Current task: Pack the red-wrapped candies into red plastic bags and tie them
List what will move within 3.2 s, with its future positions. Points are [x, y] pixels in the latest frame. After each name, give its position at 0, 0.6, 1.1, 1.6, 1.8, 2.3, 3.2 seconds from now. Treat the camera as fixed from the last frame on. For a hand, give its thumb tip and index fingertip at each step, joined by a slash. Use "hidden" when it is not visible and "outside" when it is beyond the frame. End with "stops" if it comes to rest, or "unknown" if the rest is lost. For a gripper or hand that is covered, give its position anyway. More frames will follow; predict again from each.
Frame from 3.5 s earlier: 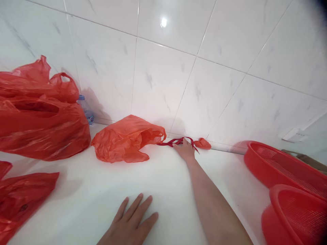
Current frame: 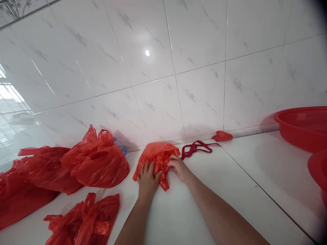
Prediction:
orange-red plastic bag: [157, 160] [154, 159] [151, 160] [148, 159] [148, 159] [146, 165] [146, 165]
small red plastic bag: hidden hidden [172, 159] [185, 165] [192, 170] [196, 185] [205, 198]
left hand: [158, 170]/[152, 162] [151, 170]/[142, 158] [159, 174]/[153, 162] [152, 173]/[147, 161] [152, 172]/[148, 162] [182, 209]/[181, 187] [171, 207]/[176, 208]
right hand: [169, 165]/[170, 163] [175, 153]/[170, 153] [178, 153]/[177, 152] [197, 148]/[195, 149] [206, 153]/[203, 153] [217, 172]/[215, 170] [217, 194]/[220, 198]

